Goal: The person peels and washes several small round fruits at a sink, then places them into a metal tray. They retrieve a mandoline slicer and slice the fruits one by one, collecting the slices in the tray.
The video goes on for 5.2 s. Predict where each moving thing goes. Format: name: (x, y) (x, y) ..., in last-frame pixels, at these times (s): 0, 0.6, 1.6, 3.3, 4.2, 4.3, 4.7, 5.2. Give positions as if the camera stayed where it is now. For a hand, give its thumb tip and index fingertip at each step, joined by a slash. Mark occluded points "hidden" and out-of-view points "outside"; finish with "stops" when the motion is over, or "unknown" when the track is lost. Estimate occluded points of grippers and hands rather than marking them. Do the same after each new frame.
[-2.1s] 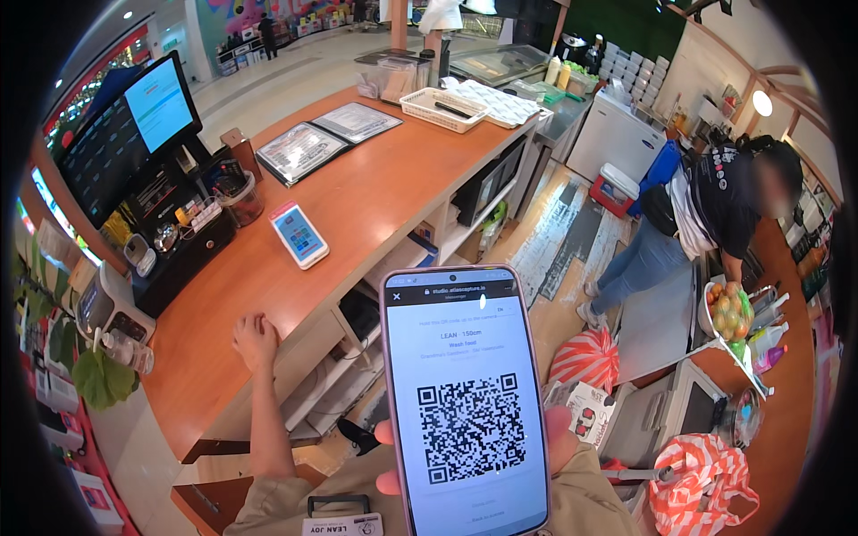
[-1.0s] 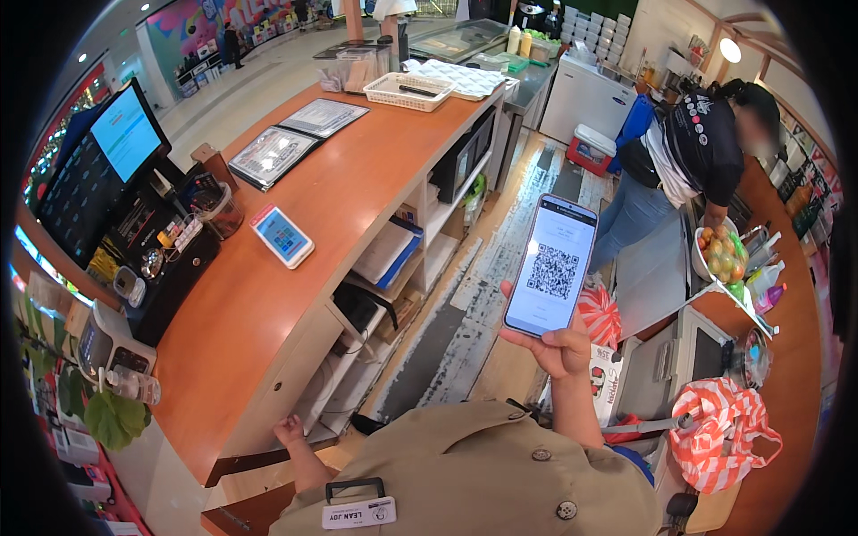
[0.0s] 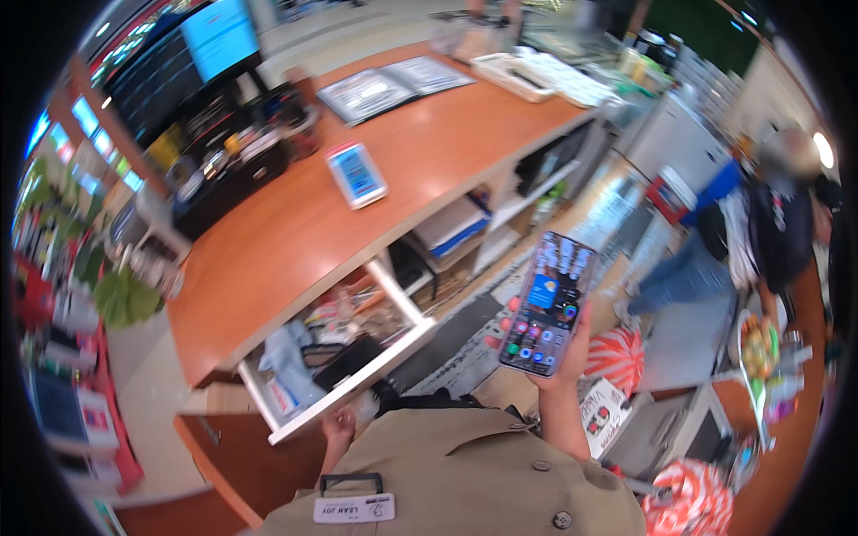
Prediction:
smartphone in pink case: (547, 304) (316, 327) hidden hidden hidden hidden hidden hidden
light wooden drawer: (351, 381) (379, 340) hidden hidden hidden hidden hidden hidden
white boiled egg: hidden hidden hidden hidden hidden (709, 344) (738, 330) (761, 330)
left hand: (337, 412)/(336, 407) (349, 363)/(350, 358) (507, 295)/(508, 294) (722, 308)/(720, 312) (742, 259)/(742, 261) (748, 266)/(748, 269) (756, 310)/(758, 314) (760, 327)/(759, 334)
right hand: (588, 300)/(531, 277) (306, 353)/(314, 332) (765, 346)/(765, 331) (755, 245)/(753, 244) (704, 344)/(703, 339) (704, 343)/(706, 339) (742, 332)/(736, 334) (762, 324)/(765, 331)

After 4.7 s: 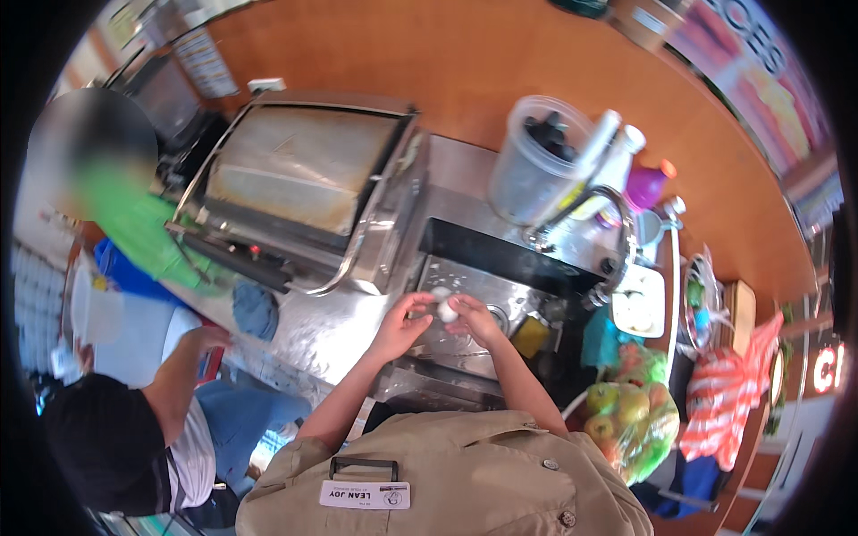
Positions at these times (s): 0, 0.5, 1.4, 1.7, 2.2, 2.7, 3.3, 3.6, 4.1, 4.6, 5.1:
white boiled egg: (448, 311) (487, 300) (485, 304) (483, 303) (481, 298) (471, 312) (473, 313) (471, 316) (459, 303) (468, 313) (468, 309)
left hand: (434, 322)/(433, 301) (476, 301)/(482, 288) (474, 289)/(483, 291) (472, 282)/(479, 298) (468, 290)/(475, 288) (468, 290)/(479, 296) (477, 304)/(476, 301) (474, 310)/(474, 307) (450, 301)/(455, 291) (471, 312)/(470, 304) (470, 322)/(468, 299)
right hand: (454, 303)/(449, 304) (483, 316)/(488, 288) (491, 299)/(488, 297) (484, 304)/(484, 297) (498, 293)/(487, 292) (495, 301)/(501, 279) (487, 304)/(486, 302) (491, 304)/(488, 303) (477, 307)/(492, 295) (485, 312)/(484, 307) (476, 314)/(481, 306)

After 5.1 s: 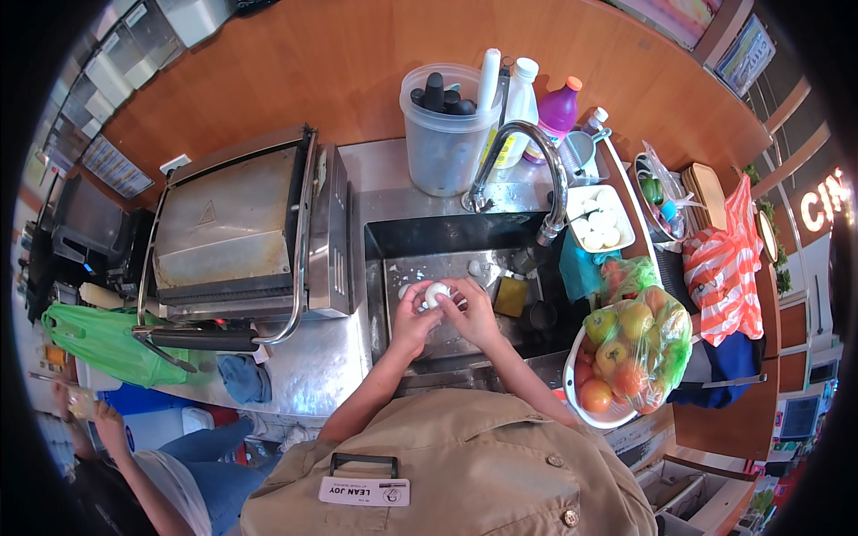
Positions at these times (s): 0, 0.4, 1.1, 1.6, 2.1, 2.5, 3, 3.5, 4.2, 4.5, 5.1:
white boiled egg: (436, 295) (439, 298) (435, 293) (441, 297) (436, 297) (434, 300) (471, 279) (488, 286) hidden hidden hidden
white boiled egg: (404, 291) (404, 291) (404, 291) (404, 291) (404, 291) (404, 291) (404, 291) (404, 291) hidden hidden (428, 297)
left hand: (443, 306)/(433, 285) (447, 309)/(435, 289) (440, 308)/(428, 285) (443, 310)/(432, 288) (443, 307)/(434, 285) (437, 309)/(434, 285) (481, 278)/(479, 265) (488, 278)/(493, 273) (490, 222)/(476, 189) (467, 232)/(455, 196) (436, 306)/(433, 294)
right hand: (444, 296)/(446, 286) (454, 288)/(455, 289) (445, 298)/(447, 285) (462, 286)/(461, 280) (455, 294)/(452, 290) (476, 287)/(477, 278) (465, 231)/(467, 207) (484, 295)/(496, 267) (591, 228)/(615, 212) (514, 266)/(509, 260) (459, 315)/(454, 292)

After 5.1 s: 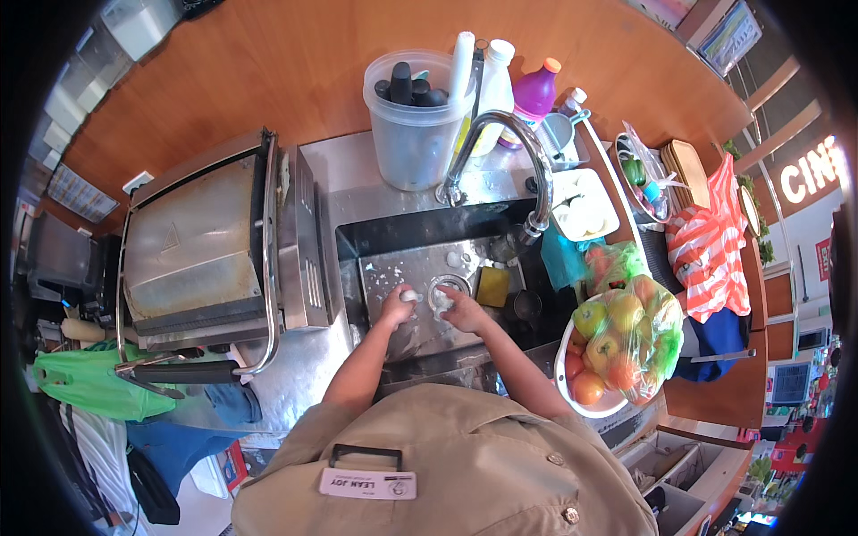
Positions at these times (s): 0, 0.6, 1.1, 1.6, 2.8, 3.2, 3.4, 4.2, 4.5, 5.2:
white boiled egg: (408, 295) (431, 317) (425, 321) (425, 316) (429, 318) (431, 313) (428, 315) (424, 328) (428, 336) (422, 331)
left hand: (417, 302)/(413, 289) (421, 316)/(423, 299) (418, 319)/(419, 293) (419, 312)/(420, 294) (415, 304)/(419, 291) (426, 314)/(422, 288) (425, 312)/(418, 290) (432, 326)/(435, 301) (431, 336)/(431, 311) (416, 323)/(416, 299)
right hand: (441, 311)/(435, 288) (425, 320)/(430, 309) (435, 309)/(426, 295) (426, 312)/(419, 293) (430, 305)/(420, 287) (428, 305)/(428, 278) (425, 308)/(433, 278) (440, 315)/(436, 306) (437, 322)/(434, 317) (432, 323)/(431, 313)

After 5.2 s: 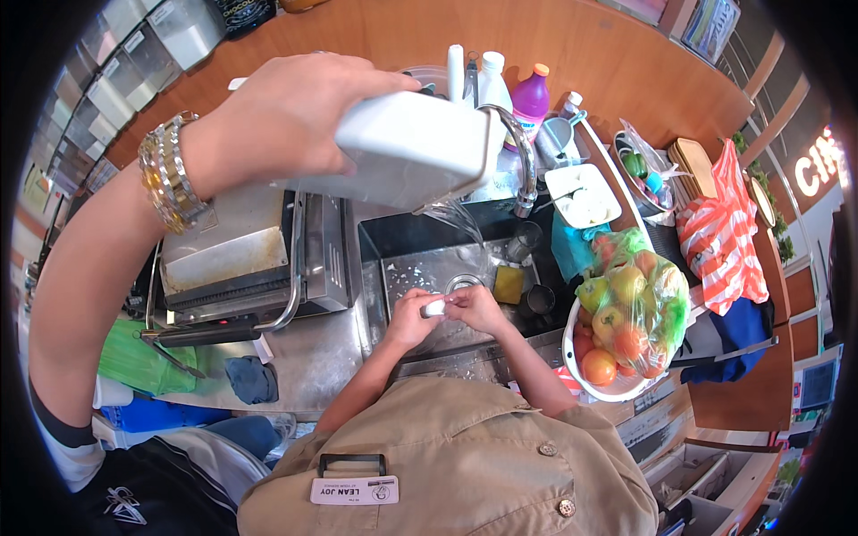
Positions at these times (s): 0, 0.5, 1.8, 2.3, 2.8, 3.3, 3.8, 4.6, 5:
white boiled egg: (433, 308) (430, 302) (427, 294) stops
right hand: (446, 312)/(446, 303) (437, 305)/(439, 294) (462, 286)/(464, 279) (444, 286)/(447, 287) (460, 278)/(458, 271) (442, 290)/(439, 285) (442, 290)/(436, 281) (442, 287)/(440, 282) (442, 281)/(441, 280)

